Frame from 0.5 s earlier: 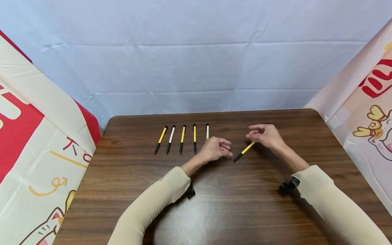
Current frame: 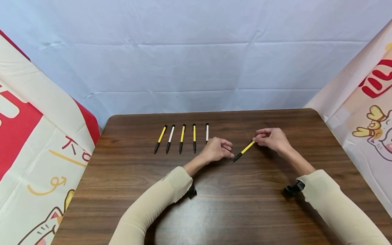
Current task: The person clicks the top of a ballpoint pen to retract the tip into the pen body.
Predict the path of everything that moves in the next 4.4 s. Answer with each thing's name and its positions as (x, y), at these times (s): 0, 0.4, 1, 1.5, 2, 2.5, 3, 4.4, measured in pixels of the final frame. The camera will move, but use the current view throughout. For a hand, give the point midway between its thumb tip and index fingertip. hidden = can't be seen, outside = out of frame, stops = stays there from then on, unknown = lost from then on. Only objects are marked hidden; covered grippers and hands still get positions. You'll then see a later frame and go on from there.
yellow ballpoint pen with black grip: (244, 150) (244, 150) (244, 151) (244, 151) (244, 151) (243, 149) (242, 147) (239, 141)
right hand: (259, 136) (260, 140) (258, 142) (257, 143) (256, 142) (253, 138) (251, 134) (245, 125)

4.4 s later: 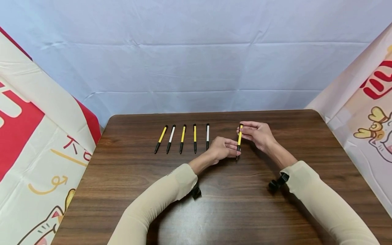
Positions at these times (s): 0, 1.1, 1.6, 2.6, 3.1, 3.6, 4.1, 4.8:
yellow ballpoint pen with black grip: (239, 142) (238, 140) (236, 138) (230, 134) (227, 134) (225, 136) stops
left hand: (245, 149) (244, 148) (242, 147) (236, 144) (233, 144) (231, 144) stops
right hand: (246, 125) (242, 125) (241, 124) (235, 121) (231, 121) (229, 122) (228, 123) (227, 126)

